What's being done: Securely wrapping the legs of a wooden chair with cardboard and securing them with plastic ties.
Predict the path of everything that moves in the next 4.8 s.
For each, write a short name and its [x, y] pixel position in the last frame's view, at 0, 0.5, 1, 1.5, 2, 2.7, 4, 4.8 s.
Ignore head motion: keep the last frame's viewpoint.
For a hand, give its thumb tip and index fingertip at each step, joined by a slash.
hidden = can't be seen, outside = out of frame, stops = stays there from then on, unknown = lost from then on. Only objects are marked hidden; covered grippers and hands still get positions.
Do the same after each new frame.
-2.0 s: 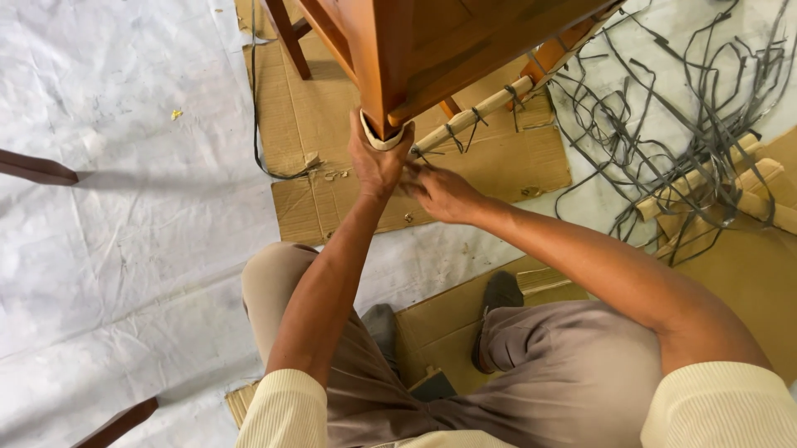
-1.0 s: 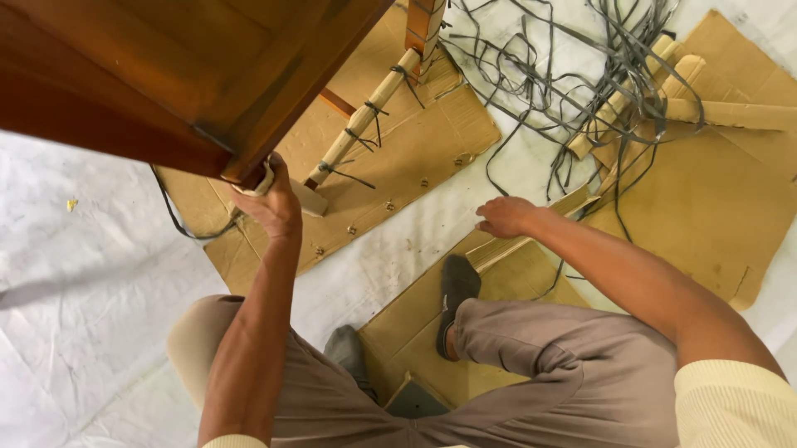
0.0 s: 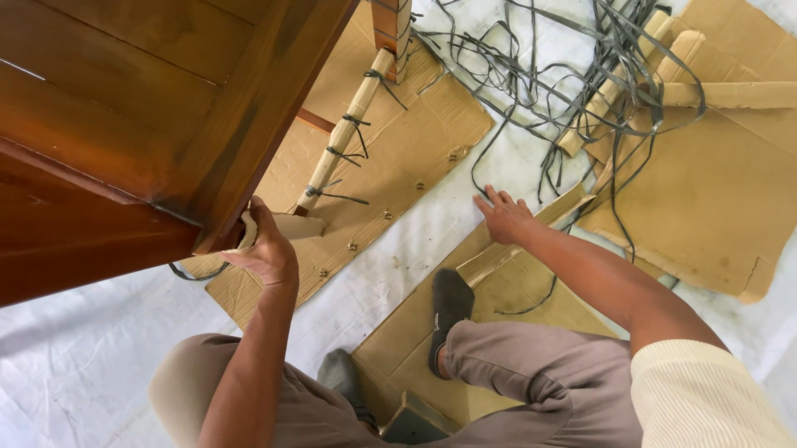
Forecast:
cardboard leg sleeve: [281, 227] [277, 232] [271, 245] [284, 258] [284, 258] [284, 258] [287, 249] [288, 260]
dark plastic tie: [491, 142] [478, 165] [428, 223] [389, 233] [365, 223] [413, 210] [368, 156] [343, 201]
left hand: [253, 197]/[250, 199] [254, 199]/[223, 207] [296, 217]/[243, 209] [310, 268]/[225, 252] [348, 288]/[350, 277] [295, 272]/[224, 258] [315, 232]/[255, 222] [303, 242]/[266, 227]
right hand: [495, 226]/[476, 197] [467, 225]/[468, 227] [408, 266]/[399, 257] [364, 273]/[367, 260] [334, 289]/[329, 271] [391, 242]/[400, 242] [342, 213]/[345, 197] [288, 286]/[286, 251]

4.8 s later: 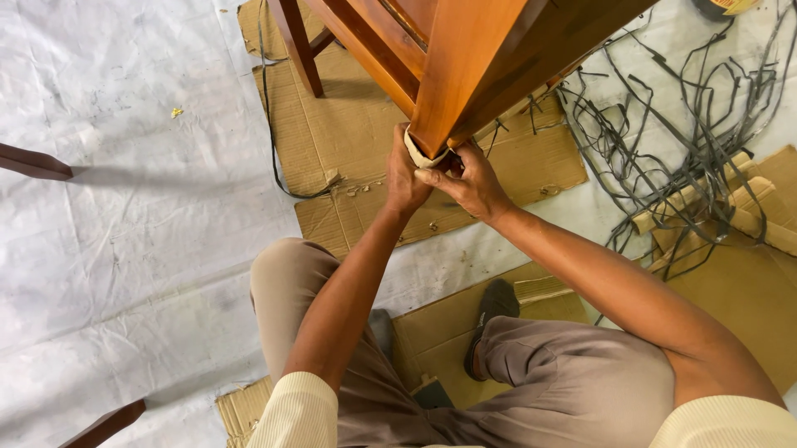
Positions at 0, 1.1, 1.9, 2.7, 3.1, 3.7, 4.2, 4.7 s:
dark plastic tie: [448, 157] [394, 136] [403, 166] [416, 172] [426, 165] [427, 169] stops
left hand: [445, 150]/[419, 128] [428, 171]/[401, 114] [408, 160]/[407, 154] [421, 170]/[421, 168] [433, 183]/[433, 176] [443, 204]/[440, 196] [444, 203]/[440, 193] [425, 190]/[420, 173]
right hand: [426, 172]/[432, 149] [413, 161]/[419, 136] [417, 159]/[415, 148] [435, 161]/[449, 142] [437, 160]/[440, 153] [433, 171]/[437, 173] [427, 173]/[426, 179] [428, 174]/[426, 181]

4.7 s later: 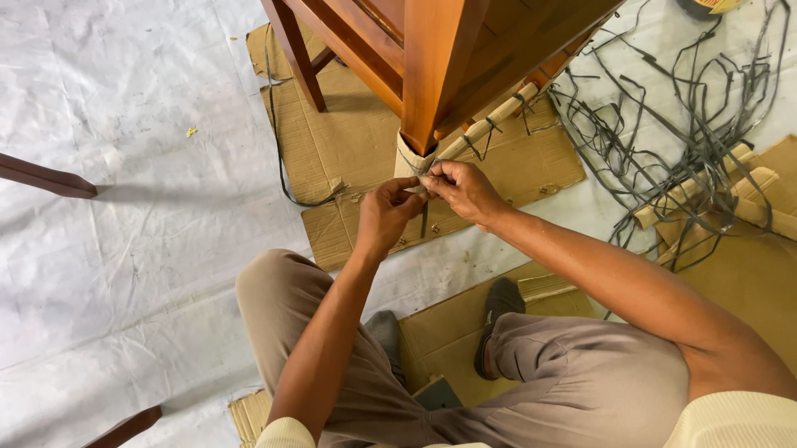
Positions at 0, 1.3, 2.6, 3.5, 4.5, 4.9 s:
left hand: [422, 195]/[418, 179] [411, 186]/[410, 182] [410, 178]/[414, 180] [409, 193]/[403, 194] [408, 197]/[407, 204] [401, 188]/[396, 197]
right hand: [425, 180]/[423, 186] [425, 188]/[427, 182] [429, 180]/[429, 172] [425, 187]/[430, 181] [436, 166]/[434, 162] [437, 174]/[434, 168]

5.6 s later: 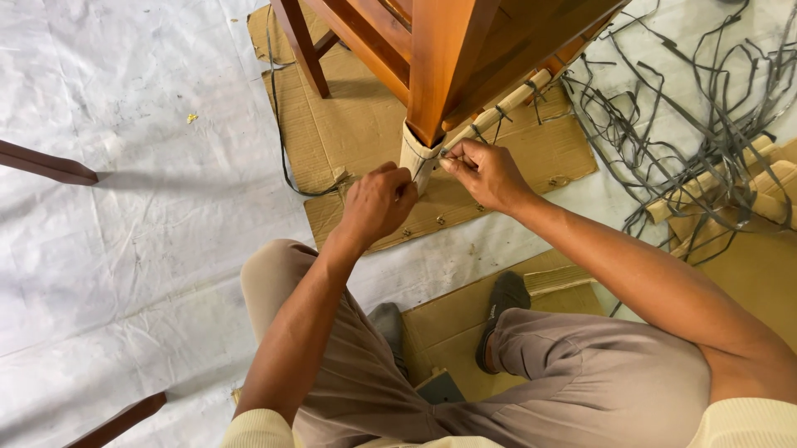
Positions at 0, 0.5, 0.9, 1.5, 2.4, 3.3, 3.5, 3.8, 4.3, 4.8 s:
left hand: [408, 184]/[404, 190] [421, 196]/[414, 195] [398, 155]/[401, 165] [412, 169]/[412, 170] stops
right hand: [445, 163]/[451, 165] [433, 180]/[419, 167] [429, 178]/[425, 170] [428, 172]/[435, 166] [427, 179]/[427, 169] [430, 172]/[430, 166] [431, 172]/[428, 165] [431, 179]/[428, 170] [433, 174]/[434, 170] [432, 175]/[428, 166]

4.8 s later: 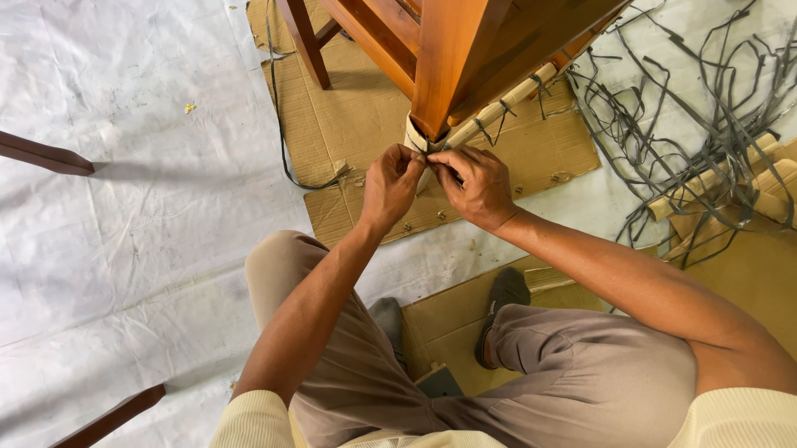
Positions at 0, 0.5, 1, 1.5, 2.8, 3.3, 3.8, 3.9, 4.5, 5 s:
long dark plastic tie: hidden hidden hidden hidden hidden [658, 214] [658, 214] [658, 214] [654, 211] [642, 201]
left hand: [419, 158]/[417, 164] [420, 170]/[420, 158] [425, 171]/[422, 163] [415, 153]/[413, 148] [509, 222]/[505, 208] [521, 235]/[530, 216] [519, 268]/[528, 249] [517, 270]/[527, 252] [508, 266]/[517, 250] [507, 266]/[516, 249]
right hand: [439, 166]/[434, 157] [434, 169]/[430, 164] [435, 171]/[429, 168] [448, 168]/[454, 163] [537, 232]/[539, 230] [585, 255]/[585, 253] [613, 262]/[620, 255] [615, 261]/[623, 248] [611, 252]/[617, 242] [588, 239]/[583, 224]

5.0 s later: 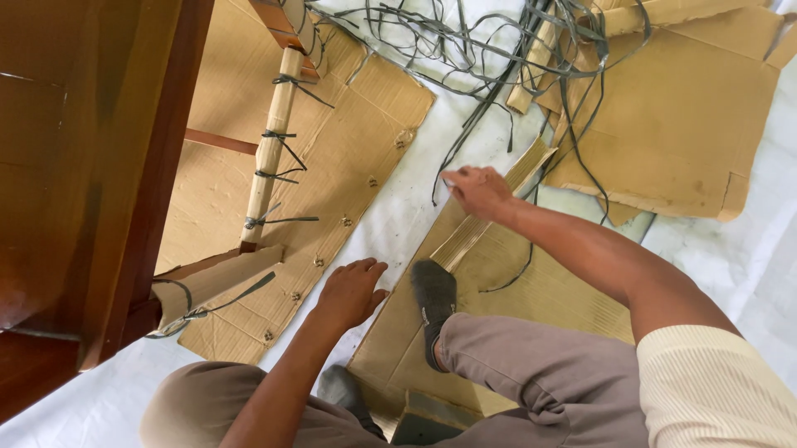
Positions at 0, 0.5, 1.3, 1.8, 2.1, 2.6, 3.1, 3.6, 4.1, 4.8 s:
dark plastic tie: [511, 128] [509, 126] [370, 256] [310, 294] [251, 349] [210, 280] [199, 233] [123, 283] [140, 327] [226, 309]
long dark plastic tie: [471, 124] [454, 119] stops
left hand: [382, 295]/[383, 267] [378, 290]/[378, 263] [351, 268]/[355, 260] [238, 314]/[252, 318] [239, 342]/[248, 339] [133, 330]/[144, 330] [104, 291]/[79, 276] [94, 298]/[116, 289] [142, 328]/[151, 322] [201, 325]/[207, 322]
right hand: [452, 192]/[440, 177] [495, 145]/[502, 131] [381, 251]/[392, 243] [371, 257]/[374, 243] [261, 327]/[241, 295] [267, 238]/[282, 234] [181, 209]/[177, 202] [201, 213]/[188, 207] [229, 252]/[241, 251] [256, 305]/[265, 302]

